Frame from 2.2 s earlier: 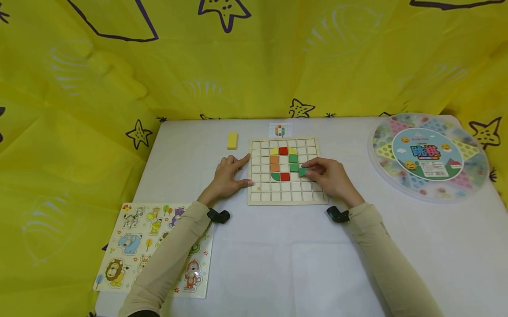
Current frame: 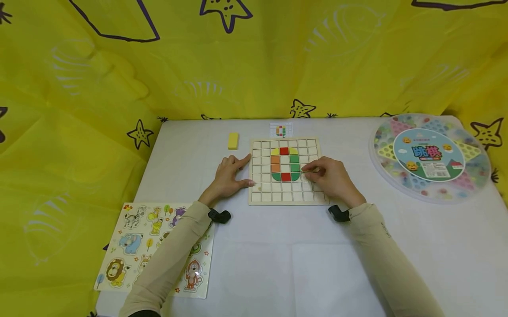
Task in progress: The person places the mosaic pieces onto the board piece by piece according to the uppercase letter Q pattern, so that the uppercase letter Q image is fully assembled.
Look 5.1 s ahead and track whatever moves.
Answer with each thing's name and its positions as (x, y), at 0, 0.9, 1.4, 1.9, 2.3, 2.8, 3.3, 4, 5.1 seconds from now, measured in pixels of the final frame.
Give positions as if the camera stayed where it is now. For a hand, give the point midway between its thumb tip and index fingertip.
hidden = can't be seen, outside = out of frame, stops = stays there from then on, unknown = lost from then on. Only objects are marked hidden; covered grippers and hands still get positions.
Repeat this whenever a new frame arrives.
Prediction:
blue semicircle mosaic piece: (333, 191) (333, 191) (333, 190) (333, 191) (335, 187) (327, 186) (314, 185) (299, 187) (296, 187)
right hand: (310, 174) (343, 190) (341, 192) (341, 193) (342, 189) (335, 188) (321, 189) (307, 189) (305, 191)

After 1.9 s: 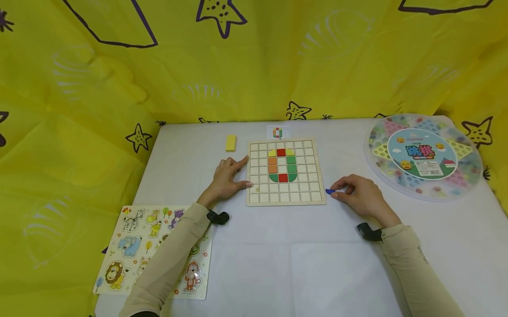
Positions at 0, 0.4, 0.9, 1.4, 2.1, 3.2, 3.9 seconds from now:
blue semicircle mosaic piece: (329, 191) (331, 187) (323, 186) (310, 185) (296, 187) stops
right hand: (337, 192) (338, 189) (331, 188) (317, 188) (304, 189) stops

